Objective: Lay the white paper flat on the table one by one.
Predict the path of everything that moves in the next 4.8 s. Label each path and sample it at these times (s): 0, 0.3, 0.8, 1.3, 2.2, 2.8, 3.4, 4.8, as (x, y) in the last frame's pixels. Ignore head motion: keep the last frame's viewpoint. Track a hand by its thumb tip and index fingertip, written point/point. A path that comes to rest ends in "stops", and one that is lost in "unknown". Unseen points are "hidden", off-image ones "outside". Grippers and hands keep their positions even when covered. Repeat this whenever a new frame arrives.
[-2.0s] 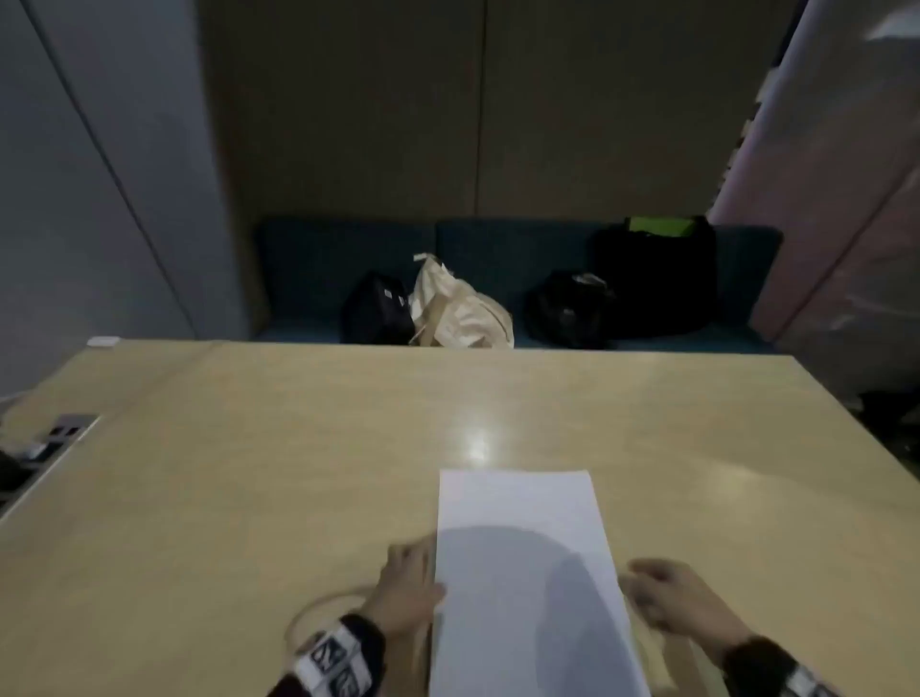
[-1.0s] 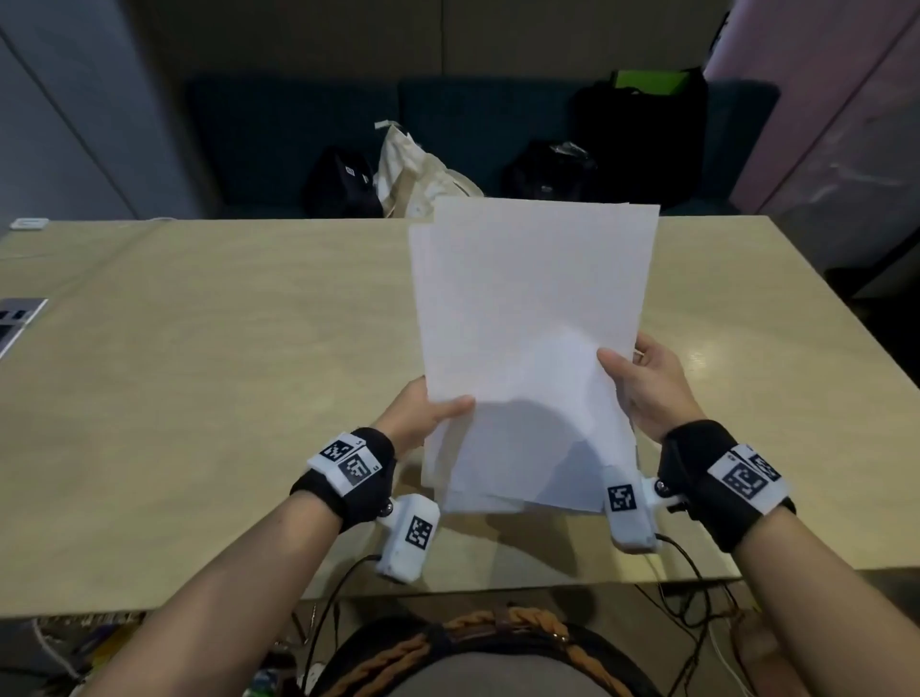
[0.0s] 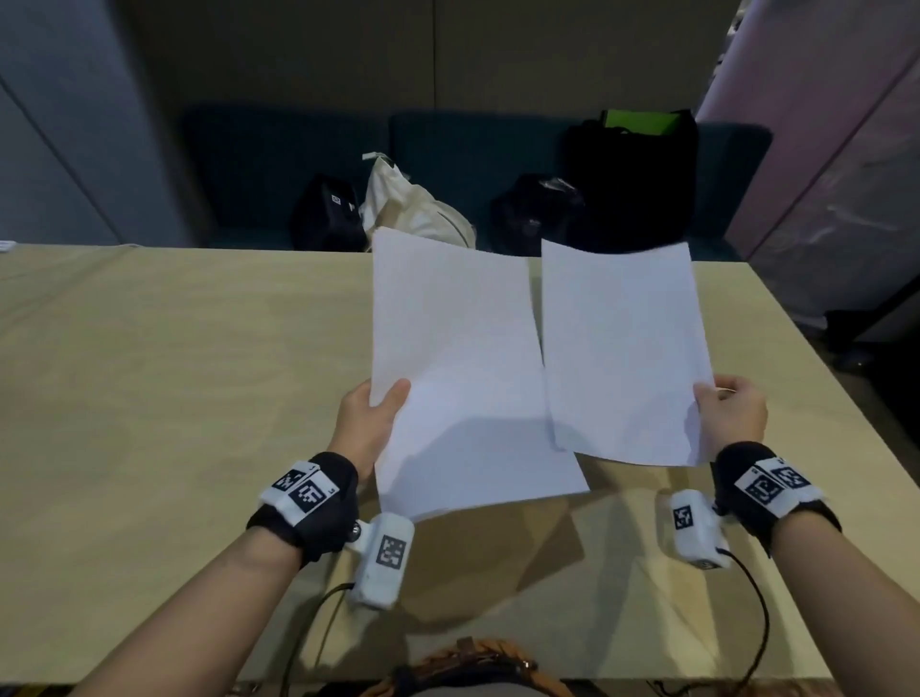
stack of white paper: (463, 374) (455, 337) (487, 364) (504, 379) (511, 385) (527, 355) (477, 356) (430, 361)
white paper sheet: (625, 354) (654, 364) (677, 327) (716, 324) (727, 326) stops
white paper sheet: hidden hidden hidden hidden hidden hidden (566, 306) (588, 314)
left hand: (404, 380)/(406, 372) (406, 350)/(405, 348) (435, 371)/(436, 366) (453, 381)/(451, 371) (459, 385)/(461, 376) (476, 355)/(472, 349) (442, 354)/(439, 351) (384, 370)/(381, 366)
right hand: (701, 382)/(706, 379) (702, 384)/(718, 367) (658, 392)/(658, 392) (705, 388)/(703, 388) (712, 393)/(719, 390) (600, 391)/(611, 380) (622, 350)/(618, 352) (586, 384)/(588, 371)

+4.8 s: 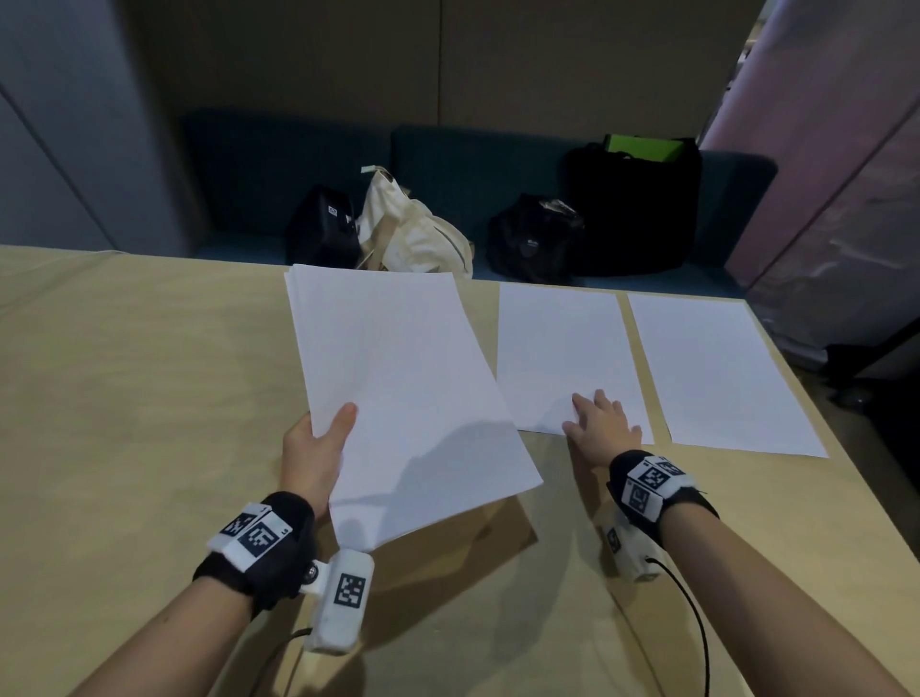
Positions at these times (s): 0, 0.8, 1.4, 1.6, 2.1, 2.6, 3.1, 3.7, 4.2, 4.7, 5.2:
stack of white paper: (402, 395) (413, 397) (416, 402) (417, 401) (421, 402) (444, 406) (448, 428) (442, 443) (498, 459) (518, 475) (533, 479)
white paper sheet: (568, 358) (571, 354) (575, 355) (575, 355) (574, 355) (614, 370) stops
white paper sheet: hidden hidden hidden hidden hidden hidden (500, 393) (653, 547) (723, 614) (780, 647) (846, 638)
left hand: (352, 404)/(351, 398) (361, 405)/(361, 397) (363, 407)/(364, 398) (365, 407)/(366, 399) (370, 405)/(371, 399) (395, 406)/(393, 403) (392, 428)/(391, 419) (391, 453)/(389, 443) (441, 463)/(438, 450) (462, 472)/(460, 460) (476, 476)/(474, 462)
right hand: (569, 423)/(573, 409) (573, 418)/(577, 399) (576, 416)/(581, 395) (577, 418)/(582, 396) (573, 409)/(581, 390) (528, 415)/(546, 406) (579, 415)/(584, 429) (718, 533)/(713, 549) (732, 568)/(734, 541) (708, 638)/(713, 587) (783, 622)/(779, 576)

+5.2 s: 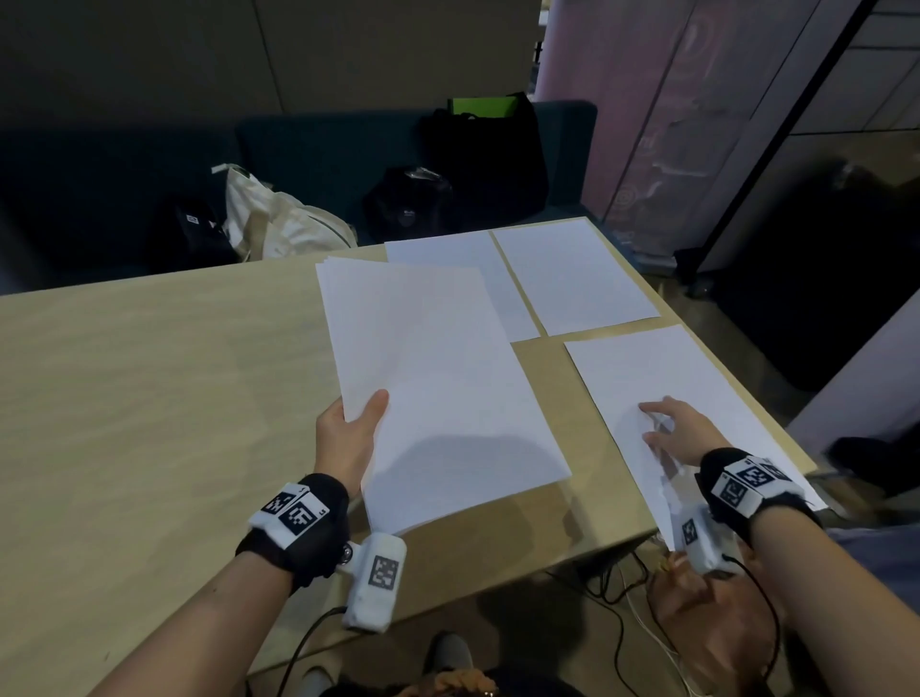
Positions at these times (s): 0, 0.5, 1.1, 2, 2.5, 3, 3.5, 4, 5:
stack of white paper: (433, 382) (439, 379) (443, 378) (443, 381) (437, 382) (444, 379) (435, 380) (337, 365) (276, 346)
white paper sheet: hidden hidden hidden hidden hidden hidden hidden (491, 402) (509, 462)
left hand: (383, 392)/(381, 385) (390, 387)/(388, 381) (393, 386)/(389, 380) (393, 387)/(390, 382) (387, 389)/(385, 382) (393, 384)/(392, 379) (384, 384)/(382, 380) (299, 376)/(299, 374) (234, 369)/(237, 371)
right hand: (647, 436)/(640, 407) (646, 438)/(639, 408) (641, 434)/(633, 406) (641, 433)/(633, 405) (639, 429)/(633, 402) (561, 382)/(560, 385) (529, 377)/(541, 367) (560, 422)/(574, 428) (582, 471)/(593, 472)

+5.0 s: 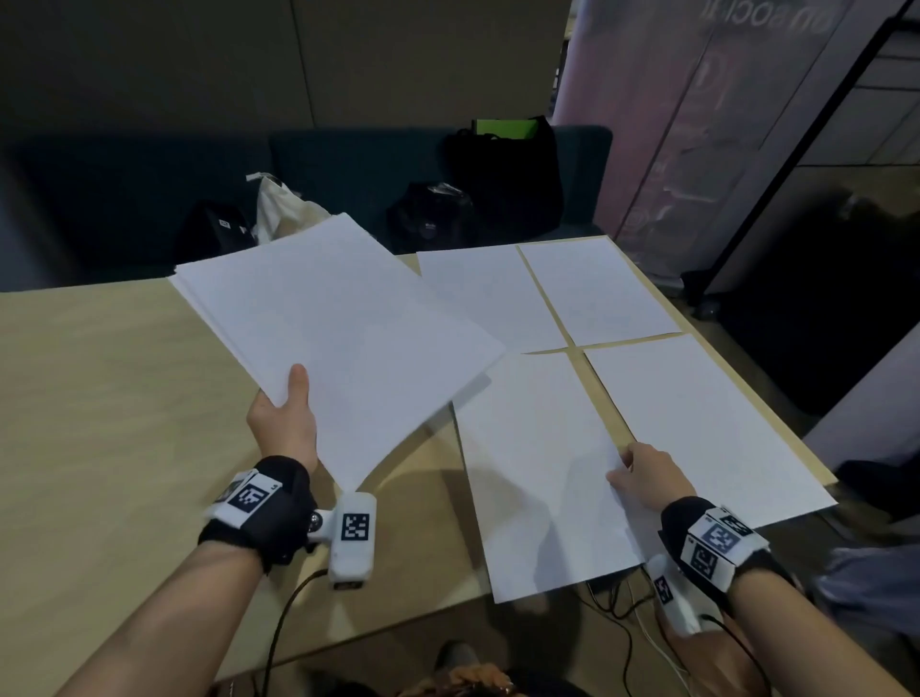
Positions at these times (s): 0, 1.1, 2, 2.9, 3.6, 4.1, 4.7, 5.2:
stack of white paper: (333, 342) (345, 398) (348, 398) (342, 385) (291, 349) (224, 335) (223, 329) (172, 338)
white paper sheet: (543, 463) (548, 458) (549, 458) (553, 439) stops
white paper sheet: hidden hidden hidden hidden (330, 326) (254, 310) (251, 293) (285, 272)
left hand: (298, 361)/(295, 365) (303, 410)/(302, 407) (306, 410)/(303, 405) (295, 402)/(295, 399) (230, 365)/(237, 364) (157, 348)/(170, 351) (174, 351)/(182, 353) (130, 360)/(137, 359)
right hand: (613, 474)/(625, 475) (532, 482)/(535, 436) (533, 484)/(536, 435) (457, 408)/(469, 394) (443, 341)/(440, 351) (366, 305)/(364, 323) (365, 303)/(363, 312) (384, 290)/(377, 302)

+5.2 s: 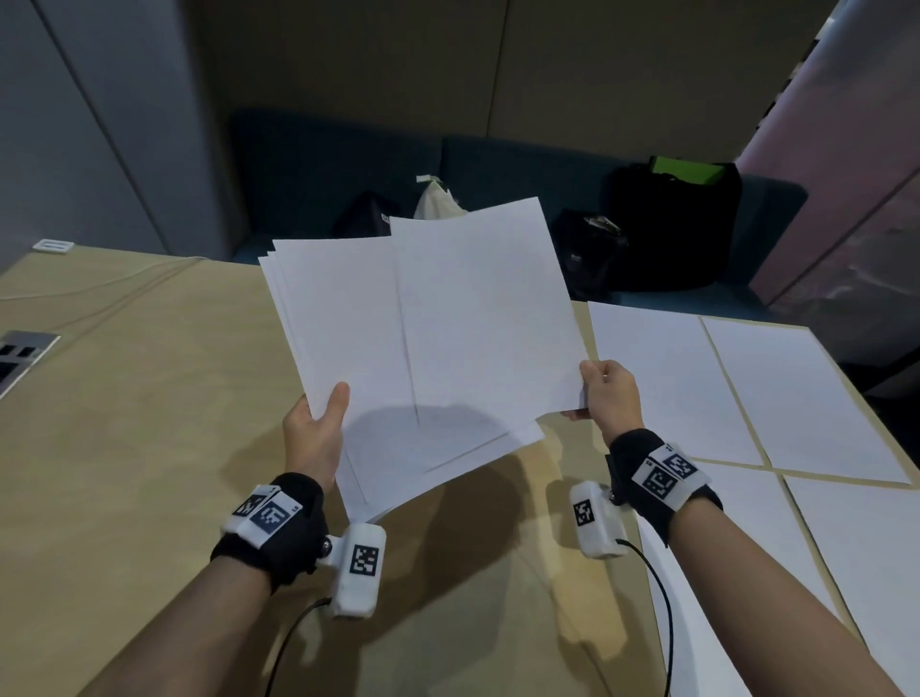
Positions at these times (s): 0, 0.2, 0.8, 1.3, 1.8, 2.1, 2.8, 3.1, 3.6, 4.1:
stack of white paper: (377, 366) (360, 356) (347, 358) (356, 371) (357, 378) (356, 380) (360, 383) (363, 383) (364, 383) (387, 399)
white paper sheet: (489, 316) (520, 310) (501, 364) (510, 361) (532, 363) stops
left hand: (341, 383)/(339, 378) (311, 380)/(309, 377) (297, 379)/(295, 380) (307, 391)/(309, 393) (306, 398)/(306, 396) (306, 401)/(307, 400) (311, 400)/(310, 396) (312, 400)/(314, 399) (313, 400)/(315, 397) (336, 410)/(335, 402)
right hand: (587, 361)/(581, 375) (598, 367)/(594, 377) (585, 404)/(608, 398) (499, 436)/(493, 430) (510, 431)/(505, 420) (512, 429)/(505, 411) (514, 431)/(509, 413) (516, 434)/(510, 414) (517, 434)/(509, 418) (504, 405)/(498, 420)

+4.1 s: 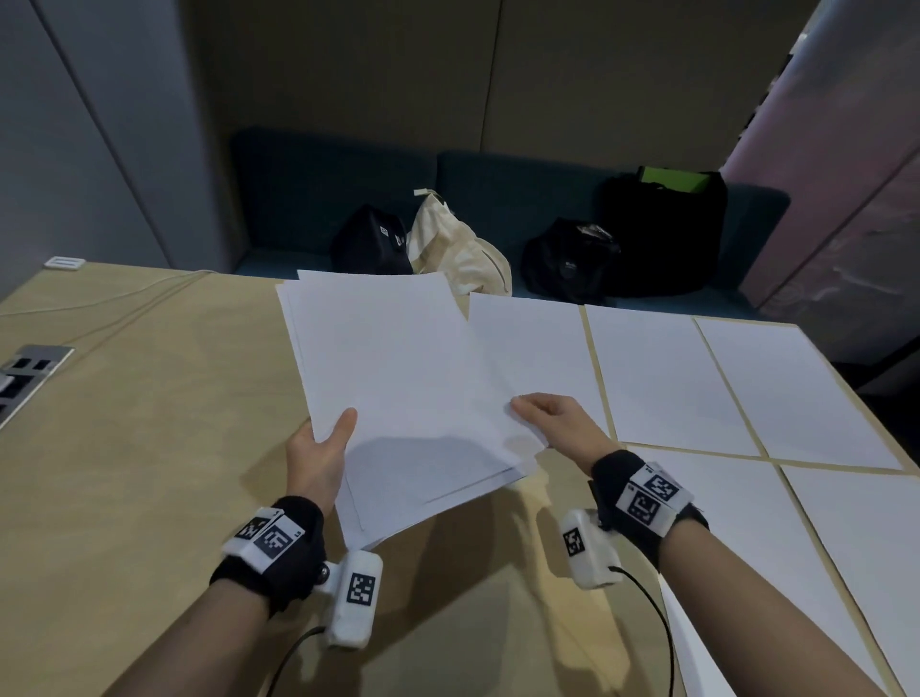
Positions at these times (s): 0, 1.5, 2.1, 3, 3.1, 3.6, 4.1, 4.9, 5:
stack of white paper: (398, 398) (316, 425) (357, 436) (363, 449) (364, 448) (391, 453) (372, 429) (340, 394) (336, 392)
white paper sheet: (413, 381) (527, 563) (530, 571) (553, 577) stops
left hand: (350, 410)/(347, 403) (269, 460)/(253, 460) (307, 459)/(293, 457) (314, 469)/(305, 461) (316, 467)/(308, 459) (338, 464)/(336, 452) (310, 439)/(319, 433) (288, 409)/(291, 409) (283, 407)/(288, 406)
right hand: (511, 400)/(505, 416) (650, 627)/(662, 633) (520, 608)/(521, 546) (540, 617)/(543, 550) (540, 617)/(544, 549) (550, 497)/(539, 497) (486, 453)/(502, 459) (476, 376)/(472, 408) (474, 371)/(467, 381)

